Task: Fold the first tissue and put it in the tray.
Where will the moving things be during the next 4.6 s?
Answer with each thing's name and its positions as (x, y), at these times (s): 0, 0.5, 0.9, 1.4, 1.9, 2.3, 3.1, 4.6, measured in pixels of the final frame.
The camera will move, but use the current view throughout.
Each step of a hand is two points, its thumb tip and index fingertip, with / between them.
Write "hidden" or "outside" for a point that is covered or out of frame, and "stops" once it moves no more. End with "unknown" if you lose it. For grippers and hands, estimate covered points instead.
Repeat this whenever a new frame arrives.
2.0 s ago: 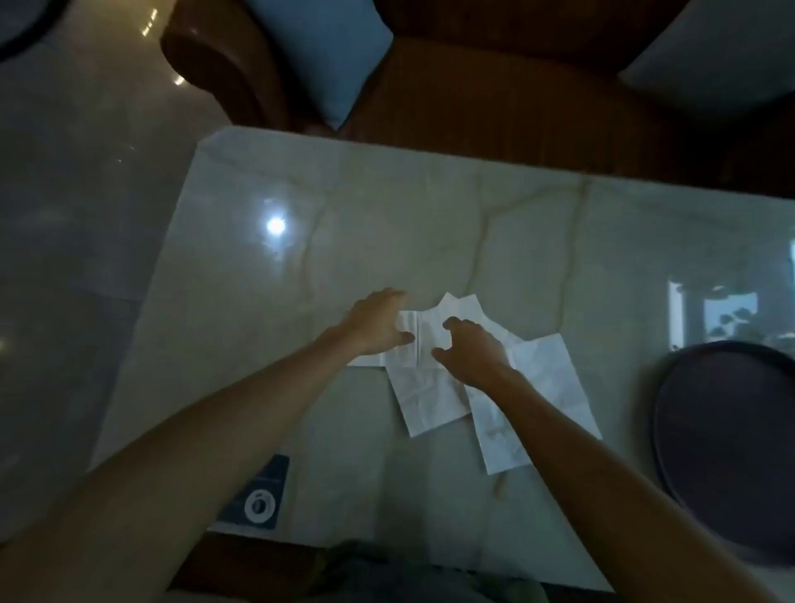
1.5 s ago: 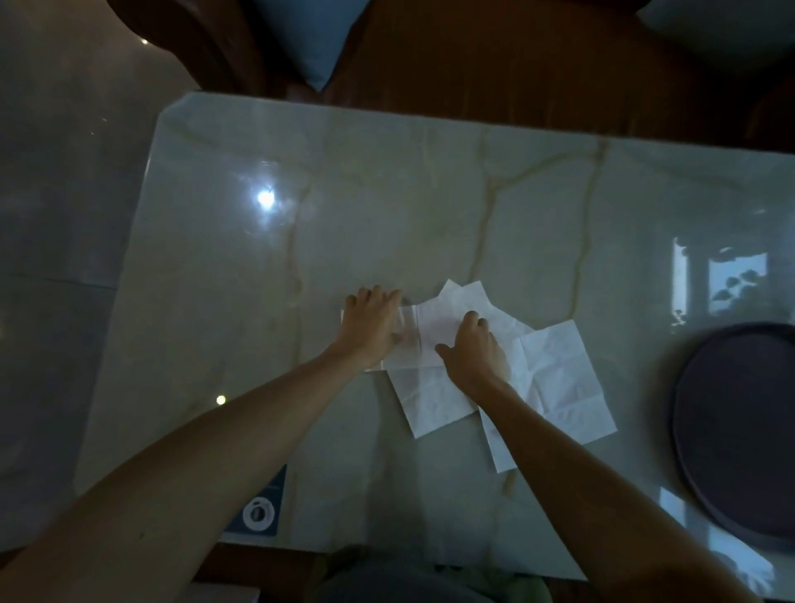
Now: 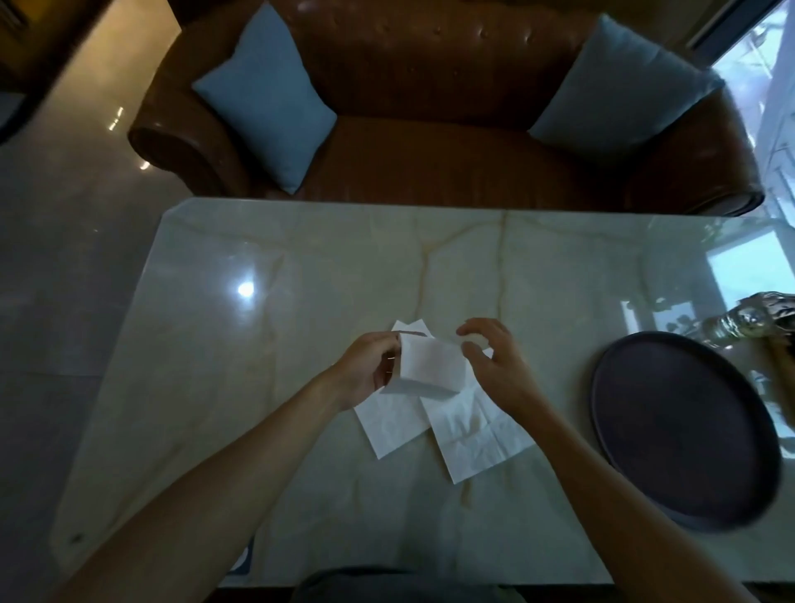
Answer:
white paper tissue: (429, 366) (436, 367) (438, 366) (434, 363) (434, 365) (429, 369) (429, 384) (677, 423)
left hand: (406, 349)/(426, 345) (422, 342)/(428, 351) (420, 337)/(428, 347) (425, 346)/(409, 305) (422, 365)/(425, 354) (422, 367)/(415, 376) (412, 353)/(418, 362) (651, 400)/(647, 403)
right hand: (463, 348)/(455, 338) (459, 348)/(457, 353) (471, 349)/(466, 354) (463, 361)/(469, 338) (453, 360)/(449, 347) (439, 365)/(439, 370) (462, 367)/(455, 375) (701, 441)/(695, 441)

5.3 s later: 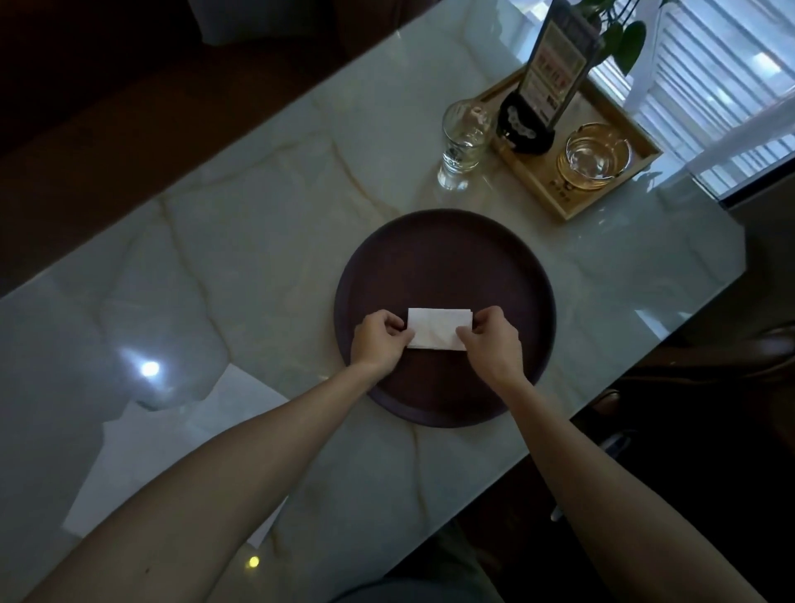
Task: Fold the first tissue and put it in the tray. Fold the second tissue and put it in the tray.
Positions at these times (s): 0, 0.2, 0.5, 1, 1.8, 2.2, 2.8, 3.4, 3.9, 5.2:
white paper tissue: (440, 328) (439, 329) (416, 347) stops
white paper tissue: (242, 400) (242, 400) (242, 400) (242, 400) (237, 459) (195, 442) (145, 454) (174, 480) (93, 456) (133, 478)
left hand: (414, 331)/(404, 328) (415, 339)/(404, 329) (379, 352)/(366, 347) (207, 435)/(193, 426) (186, 497)/(175, 513) (116, 496)/(119, 469) (71, 486)/(91, 471) (79, 510)/(94, 495) outside outside/(13, 482)
right hand: (464, 328)/(475, 323) (468, 330)/(484, 329) (429, 331)/(443, 322) (269, 420)/(288, 380) (249, 445)/(263, 434) (182, 425)/(186, 422) (52, 406)/(96, 405) (181, 445)/(189, 446) (110, 417)/(51, 439) (57, 441)/(32, 444)

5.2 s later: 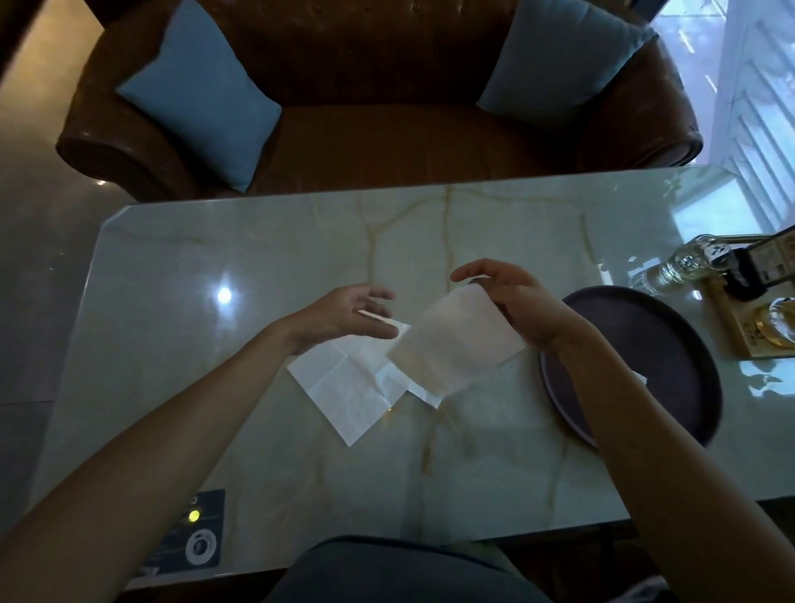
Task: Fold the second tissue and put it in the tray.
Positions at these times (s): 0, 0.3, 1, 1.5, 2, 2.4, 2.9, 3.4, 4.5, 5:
white paper tissue: (457, 339) (485, 340) (438, 320) (438, 350) (443, 344) (446, 327) (469, 331) (429, 313) (434, 322) (427, 318)
left hand: (396, 332)/(396, 299) (450, 350)/(451, 342) (424, 294)/(431, 308) (442, 317)/(418, 335) (403, 331)/(401, 352) (356, 368)/(365, 372) (449, 328)/(449, 316) (422, 290)/(434, 299) (390, 278)/(418, 289) (413, 294)/(420, 284)
right hand: (477, 288)/(456, 283) (470, 294)/(447, 290) (461, 315)/(449, 314) (442, 303)/(434, 287) (460, 288)/(456, 293) (468, 270)/(464, 275) (435, 304)/(435, 308) (461, 299)/(452, 307) (473, 304)/(469, 302) (446, 282)/(437, 281)

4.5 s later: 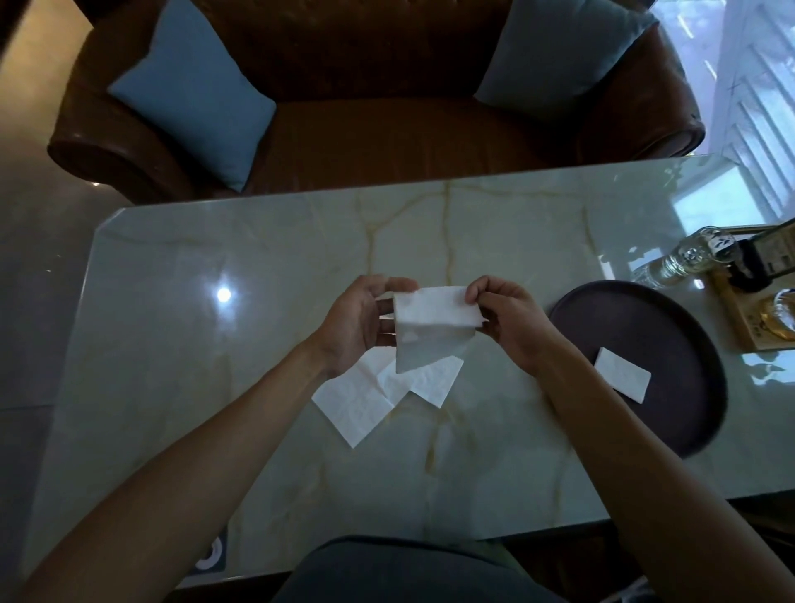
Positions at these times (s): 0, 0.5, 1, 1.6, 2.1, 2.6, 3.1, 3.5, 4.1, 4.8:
white paper tissue: (436, 323) (429, 320) (424, 321) (420, 311) (434, 324) (426, 320) (433, 338) (458, 342) (595, 361) (638, 372)
left hand: (391, 280)/(420, 290) (415, 296)/(421, 285) (410, 287)/(418, 296) (401, 278)/(410, 282) (420, 337)/(420, 304) (415, 317)/(417, 322) (419, 314)/(422, 323) (442, 321)/(444, 329) (565, 352)/(559, 346) (619, 359)/(613, 355)
right hand: (475, 304)/(472, 303) (448, 282)/(439, 282) (433, 293)/(432, 299) (449, 299)/(441, 292) (451, 297)/(445, 284) (429, 322)/(431, 306) (444, 312)/(445, 320) (508, 331)/(495, 335) (616, 368)/(606, 371) (659, 386)/(654, 384)

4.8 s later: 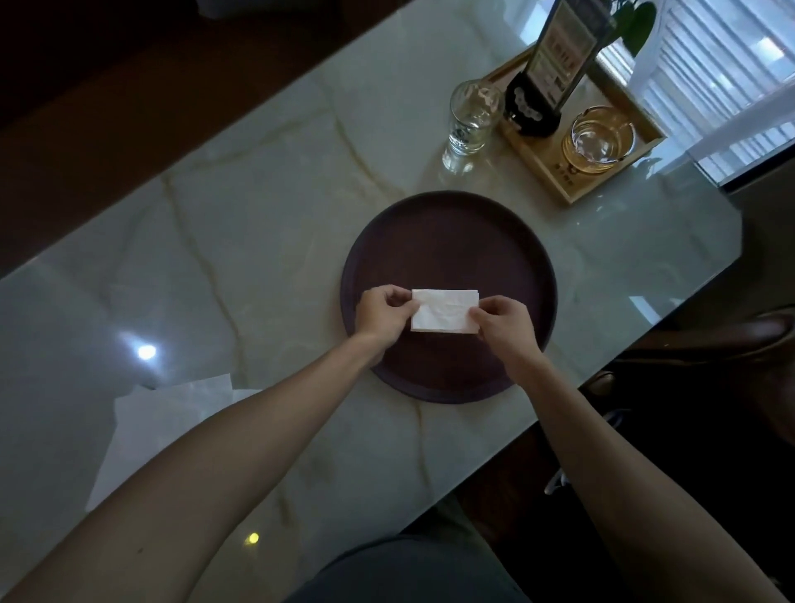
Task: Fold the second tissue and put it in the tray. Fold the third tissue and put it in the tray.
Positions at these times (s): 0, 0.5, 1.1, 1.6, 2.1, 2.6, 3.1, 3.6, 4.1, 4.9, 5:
white paper tissue: (445, 311) (443, 310) (423, 325) stops
white paper tissue: (159, 428) (159, 428) (159, 428) (159, 428) (159, 428) (180, 458) (133, 464) (122, 441) (180, 441) (76, 448) (77, 438)
left hand: (422, 305)/(415, 304) (418, 303)/(412, 302) (354, 321)/(345, 314) (157, 418)/(143, 407) (152, 503)/(130, 484) (139, 505)/(123, 485) (49, 528)/(55, 467) outside/(23, 468) (58, 509)/(78, 469) outside outside
right hand: (474, 311)/(469, 311) (473, 310)/(478, 305) (400, 300)/(414, 290) (216, 400)/(230, 352) (189, 451)/(198, 404) (157, 448)/(167, 449) (13, 506)/(12, 505) (91, 425)/(77, 459) (143, 434)/(148, 436) (32, 428)/outside (60, 412)/outside

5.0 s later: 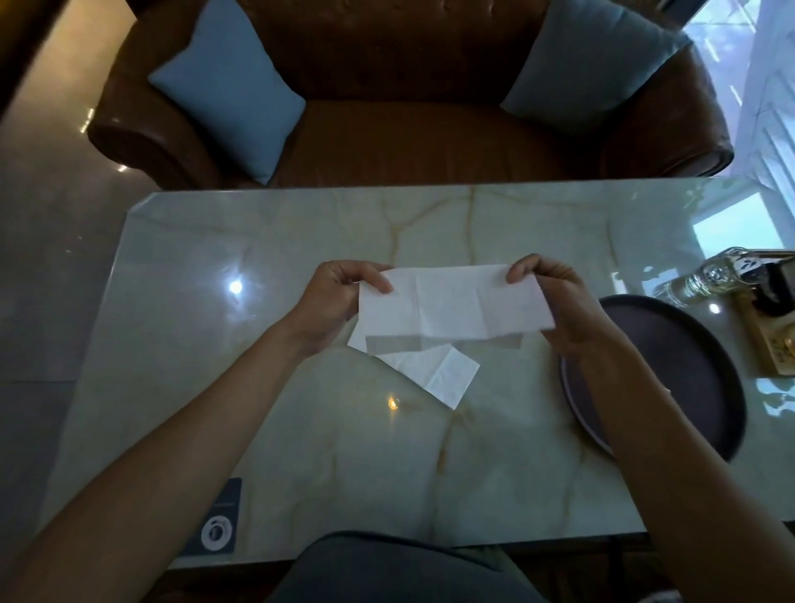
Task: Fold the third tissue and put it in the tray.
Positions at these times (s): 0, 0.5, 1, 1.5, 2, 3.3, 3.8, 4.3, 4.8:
white paper tissue: (450, 305) (440, 313) (405, 337) (397, 333) (437, 348) (454, 322) (454, 339) (451, 330) (452, 330)
left hand: (382, 293)/(396, 289) (366, 280)/(394, 282) (418, 315)/(416, 312) (399, 327)/(402, 318) (390, 318)/(395, 320) (439, 314)/(446, 326) (427, 315)/(443, 307) (414, 317)/(439, 316) (434, 318)/(441, 317)
right hand: (512, 283)/(514, 285) (508, 290)/(496, 263) (472, 300)/(461, 278) (414, 330)/(421, 331) (462, 322)/(463, 329) (477, 319)/(471, 319) (489, 315)/(482, 310) (469, 318)/(464, 306) (465, 310)/(468, 309)

